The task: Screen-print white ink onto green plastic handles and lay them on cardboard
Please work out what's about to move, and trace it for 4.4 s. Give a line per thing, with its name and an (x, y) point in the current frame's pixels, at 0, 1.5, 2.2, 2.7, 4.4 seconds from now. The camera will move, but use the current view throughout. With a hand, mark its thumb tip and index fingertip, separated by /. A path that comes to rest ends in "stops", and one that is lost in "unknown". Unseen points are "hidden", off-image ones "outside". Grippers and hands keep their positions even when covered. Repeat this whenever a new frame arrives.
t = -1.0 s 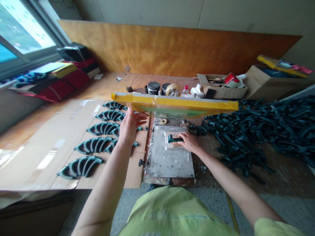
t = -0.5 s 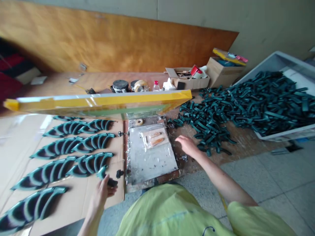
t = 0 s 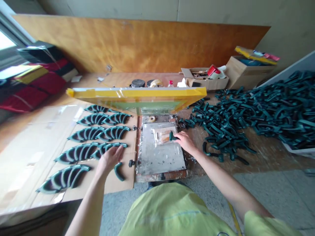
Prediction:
screen printing frame with yellow tape: (143, 101) (156, 148) (153, 144) (146, 103) hidden
small squeegee: hidden (150, 127) (153, 111) stops
green plastic handle: (174, 137) hidden hidden (162, 135) (109, 174)
right hand: (176, 141)/(175, 138) (167, 134)/(164, 136) (169, 108)/(168, 101) (167, 137)/(168, 136) (169, 118)/(167, 111)

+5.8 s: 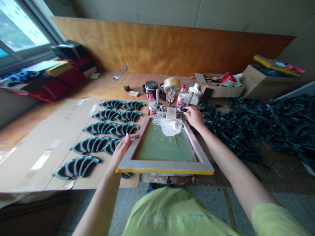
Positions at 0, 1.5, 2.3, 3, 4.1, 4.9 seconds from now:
screen printing frame with yellow tape: (166, 144) (173, 105) (166, 142) (165, 151) (166, 136) (173, 105)
small squeegee: (171, 114) (171, 114) (171, 114) (167, 130) (172, 112) (172, 112)
green plastic handle: hidden (200, 137) hidden hidden hidden (140, 161)
left hand: (131, 135)/(138, 135) (116, 170)/(115, 181) (128, 132)/(138, 134) (143, 154)/(142, 150) (126, 125)/(138, 127) (138, 162)/(142, 165)
right hand: (184, 115)/(183, 111) (202, 142)/(201, 135) (184, 132)/(182, 129) (176, 136)/(173, 138) (189, 113)/(189, 109) (172, 147)/(170, 146)

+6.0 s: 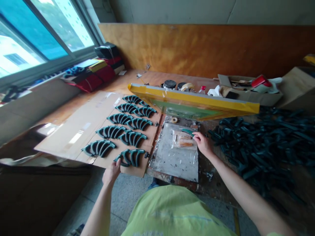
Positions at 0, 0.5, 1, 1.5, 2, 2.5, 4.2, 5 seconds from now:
screen printing frame with yellow tape: (187, 105) (187, 105) (187, 105) (187, 105) (187, 105) (174, 138) hidden (56, 97)
green plastic handle: (188, 132) (193, 127) (192, 125) (199, 132) (182, 139) hidden hidden (135, 154)
left hand: (122, 158)/(121, 166) (138, 139)/(136, 147) (136, 143)/(134, 151) (137, 141)/(136, 148) (145, 126)/(145, 130) (142, 121)/(149, 126) unknown
right hand: (195, 137)/(193, 135) (191, 130)/(188, 128) (194, 127)/(191, 125) (196, 134)/(196, 129) (182, 141)/(180, 134) (202, 129)/(202, 126) (201, 116)/(201, 113) (205, 148)/(202, 147)

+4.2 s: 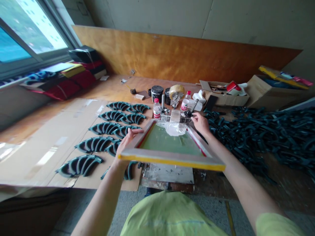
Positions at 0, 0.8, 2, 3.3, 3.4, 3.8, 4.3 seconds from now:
large cardboard sheet: (76, 142) (76, 142) (76, 142) (75, 147) (73, 146) (44, 148) outside
green plastic handle: hidden (127, 166) (102, 178) stops
green plastic handle: hidden hidden (203, 145) (174, 143) stops
right hand: (190, 119)/(190, 116) (196, 149)/(193, 148) (203, 146)/(201, 144) unknown

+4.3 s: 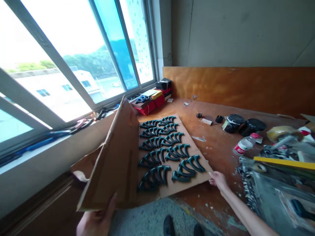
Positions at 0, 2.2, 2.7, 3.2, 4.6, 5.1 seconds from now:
screen printing frame with yellow tape: (290, 172) (290, 172) (290, 172) (290, 172) (290, 172) outside
large cardboard sheet: (138, 157) (168, 162) (172, 163) (175, 165) (218, 179) (218, 179)
green plastic handle: (303, 211) (303, 211) (303, 211) (303, 211) (314, 216) hidden
right hand: (207, 173)/(210, 175) (216, 120)/(212, 122) unknown

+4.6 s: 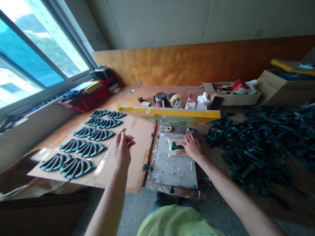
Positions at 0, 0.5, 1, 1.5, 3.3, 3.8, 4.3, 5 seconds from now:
screen printing frame with yellow tape: (170, 117) (168, 159) (170, 159) (170, 158) (167, 115) (167, 115) (168, 149) (170, 157)
small squeegee: hidden (175, 124) (177, 131) (175, 144) hidden hidden (176, 121) (176, 143)
green plastic handle: (178, 147) hidden hidden hidden hidden (136, 160) stops
left hand: (123, 132)/(126, 130) (143, 152)/(147, 150) (149, 158)/(149, 154) (149, 158)/(150, 154) unknown
right hand: (180, 142)/(183, 137) (186, 129)/(186, 120) (178, 134)/(179, 132) (181, 149)/(178, 151) (224, 157)/(220, 152) (183, 148)/(180, 144) (191, 138)/(189, 135) (183, 147)/(179, 150)

